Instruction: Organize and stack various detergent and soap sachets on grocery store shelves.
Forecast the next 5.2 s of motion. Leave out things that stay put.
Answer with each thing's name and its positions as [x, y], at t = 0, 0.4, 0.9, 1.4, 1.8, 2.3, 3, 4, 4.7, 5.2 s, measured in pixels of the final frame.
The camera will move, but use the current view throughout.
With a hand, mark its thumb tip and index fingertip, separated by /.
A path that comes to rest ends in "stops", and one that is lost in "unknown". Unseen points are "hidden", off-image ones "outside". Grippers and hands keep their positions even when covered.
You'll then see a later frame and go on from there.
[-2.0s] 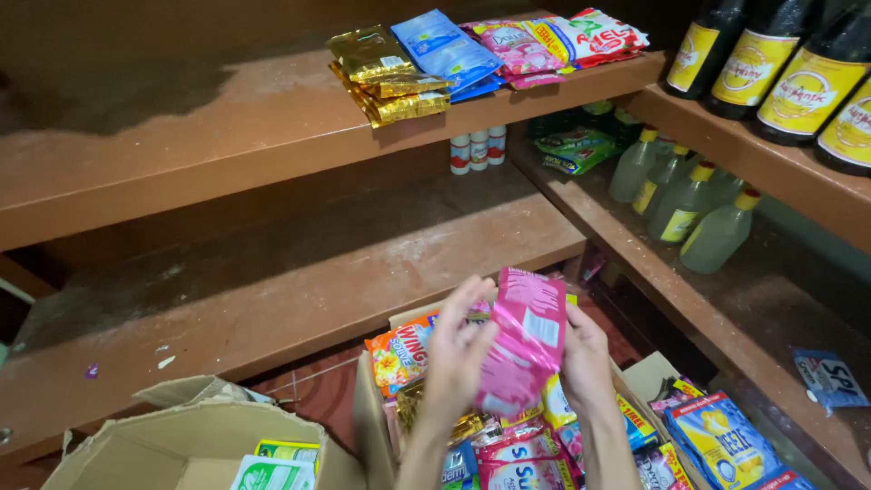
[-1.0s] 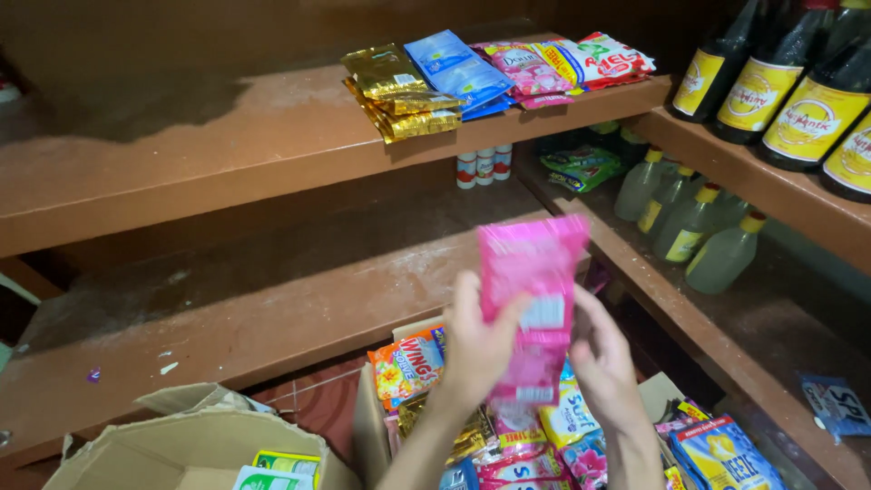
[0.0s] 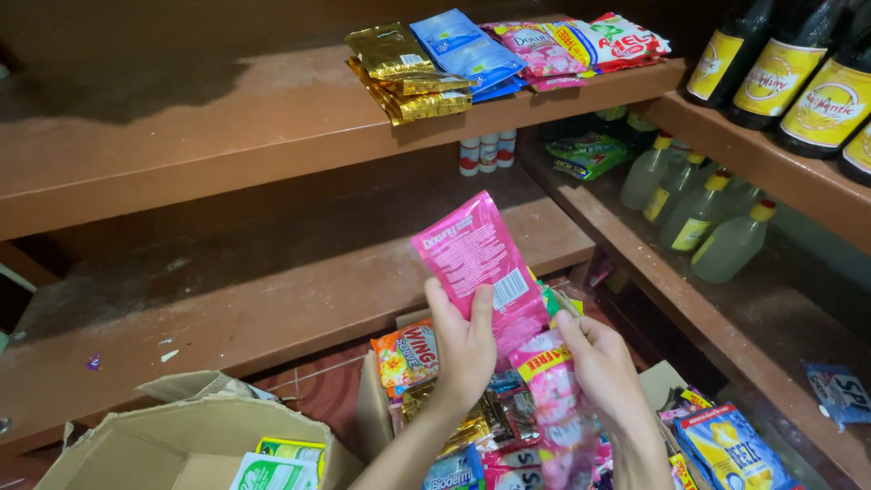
pink Downy sachet strip: [493, 297] [431, 276] [435, 278] [493, 312] [512, 327] [518, 341] [502, 352] [458, 324] [449, 319] [501, 323]
left hand: [481, 285]/[464, 270] [373, 222]/[375, 214] [389, 242]/[407, 213] [468, 272]/[472, 260] [490, 296]/[490, 286] [492, 322]/[490, 317] [479, 332]/[474, 327] [403, 259]/[418, 266] [388, 254]/[407, 265] [457, 277]/[467, 280]
right hand: [562, 318]/[547, 335] [526, 416]/[508, 374] [529, 337]/[541, 330] [550, 307]/[540, 288] [571, 300]/[567, 279] [546, 304]/[545, 301] [528, 328]/[534, 313] [501, 381]/[501, 356] [550, 340]/[544, 337] [548, 318]/[532, 294]

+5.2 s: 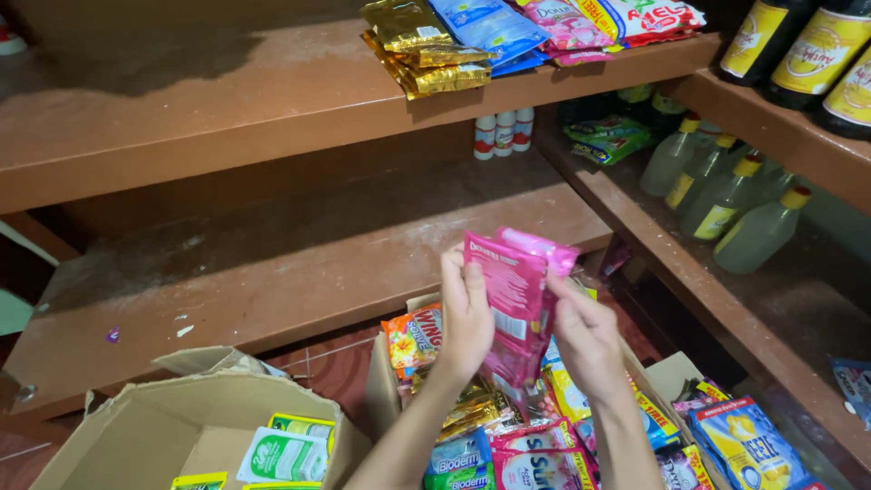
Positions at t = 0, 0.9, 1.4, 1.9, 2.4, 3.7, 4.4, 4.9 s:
pink Downy sachet strip: [513, 306] [462, 309] [496, 320] [464, 195] [303, 24] [301, 2] [324, 86] [324, 86]
gold Keratin sachet strip: [465, 408] [465, 408] [465, 408] [465, 408] [465, 408] [465, 408] [465, 408] [480, 439]
left hand: [470, 259]/[479, 262] [420, 250]/[423, 249] [448, 255]/[449, 257] [487, 218]/[474, 167] [312, 42]/[305, 13] [393, 155]/[361, 108] [478, 390]/[476, 373] [480, 389]/[447, 385]
right hand: [562, 303]/[546, 278] [520, 389]/[505, 293] [516, 309]/[507, 293] [523, 207]/[511, 188] [400, 157]/[430, 86] [415, 166]/[396, 130] [485, 360]/[479, 341] [486, 388]/[510, 408]

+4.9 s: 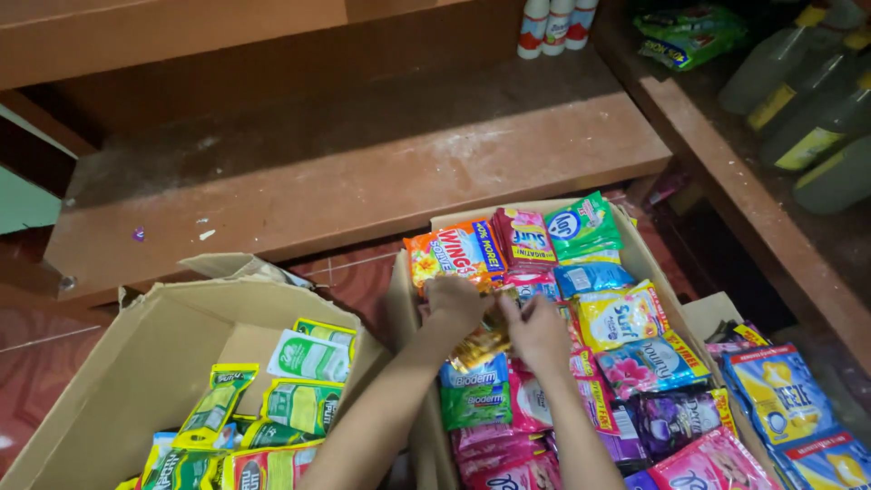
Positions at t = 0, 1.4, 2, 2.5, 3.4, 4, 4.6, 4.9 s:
gold Keratin sachet strip: [483, 333] [478, 267] [454, 255] [444, 240] [437, 231] [516, 261] [409, 98] [489, 139]
left hand: [496, 302]/[464, 296] [547, 248]/[555, 198] [554, 225]/[543, 204] [561, 227]/[568, 209] [520, 159]/[548, 175] [546, 192]/[531, 200] [425, 117]/[451, 105] [458, 144]/[496, 137]
right hand: [502, 300]/[525, 320] [596, 221]/[599, 211] [603, 237]/[628, 218] [605, 231]/[611, 211] [608, 258]/[617, 215] [621, 252]/[626, 197] [493, 293]/[549, 241] [519, 274]/[549, 228]

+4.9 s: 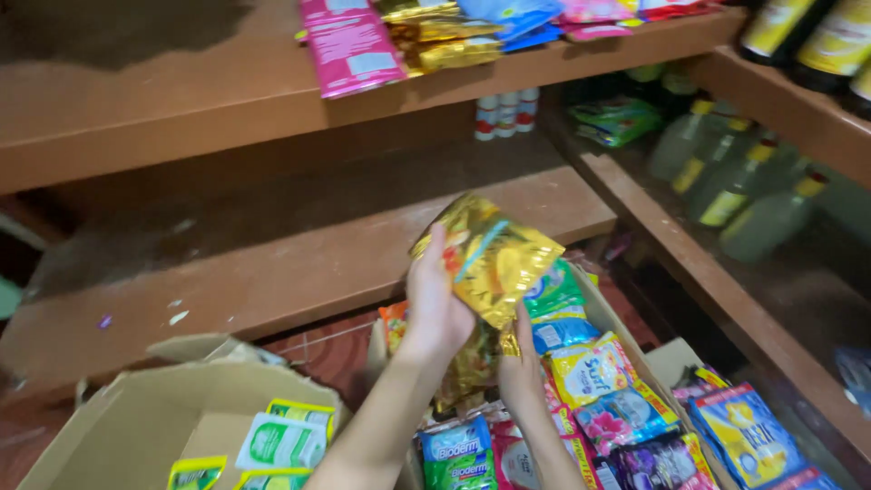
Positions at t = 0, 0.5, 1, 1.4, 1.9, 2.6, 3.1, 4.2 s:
gold Keratin sachet strip: [487, 272] [553, 297] [549, 305] [555, 310] [505, 298] [402, 305] [454, 306] [465, 300]
left hand: [438, 223]/[470, 216] [482, 277]/[499, 290] [517, 320]/[505, 282] [508, 303]/[544, 271] [447, 255]/[479, 223] [284, 221]/[327, 174] [369, 243]/[419, 207] [406, 236]/[437, 184]
right hand: [499, 337]/[522, 292] [599, 298]/[573, 274] [594, 292]/[565, 272] [590, 295]/[607, 250] [531, 332]/[574, 263] [474, 402]/[482, 397] [588, 313]/[515, 312] [500, 382]/[489, 323]

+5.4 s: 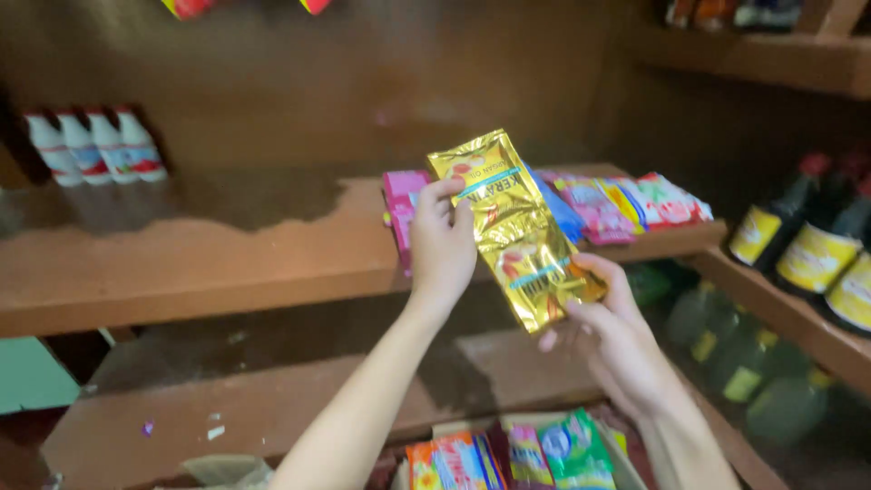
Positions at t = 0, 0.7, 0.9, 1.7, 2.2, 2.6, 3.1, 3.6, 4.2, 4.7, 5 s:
gold Keratin sachet strip: [514, 229] [490, 190] [484, 196] [490, 193] [500, 207] stops
left hand: [466, 202]/[455, 184] [485, 187]/[451, 140] [476, 198]/[454, 173] [466, 170]/[451, 172] [521, 285]/[523, 266] [522, 414]/[520, 406] [489, 488]/[496, 473] [534, 462]/[539, 456] [537, 373]/[553, 357] outside/[561, 465] [582, 462]/[593, 429]
right hand: [568, 300]/[567, 256] [511, 223]/[525, 206] [508, 233]/[519, 208] [510, 239]/[526, 205] [588, 294]/[609, 273] [599, 425]/[610, 417] outside [569, 455]/[574, 441] [568, 472]/[562, 445] [667, 411]/[654, 394] [650, 420]/[628, 409]

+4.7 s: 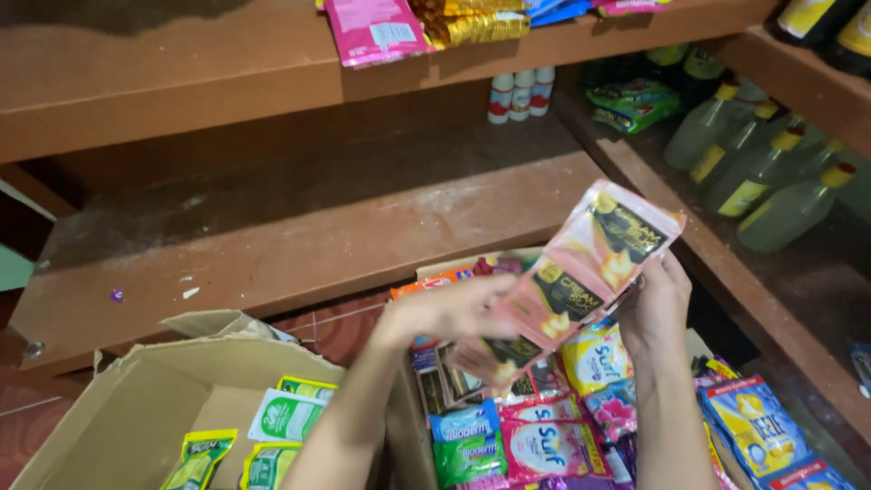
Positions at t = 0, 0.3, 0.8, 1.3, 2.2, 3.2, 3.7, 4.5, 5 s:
pink and black Cream Silk sachet strip: [572, 286] [567, 288] [519, 282] [522, 276] [477, 320] [533, 315] [393, 265] [485, 296] [535, 303]
left hand: [513, 325]/[533, 300] [554, 293]/[568, 264] [523, 224]/[513, 207] [507, 226]/[511, 233] [367, 188]/[428, 204] [523, 247]/[518, 265] [355, 196]/[398, 196] [427, 207]/[455, 220] [507, 241]/[508, 243]
right hand: [645, 245]/[634, 230] [626, 254]/[605, 246] [515, 338]/[506, 324] [521, 330]/[518, 324] [671, 289]/[669, 266] [576, 324]/[570, 293] [452, 408]/[457, 322] [609, 297]/[580, 279] [575, 308]/[567, 282]

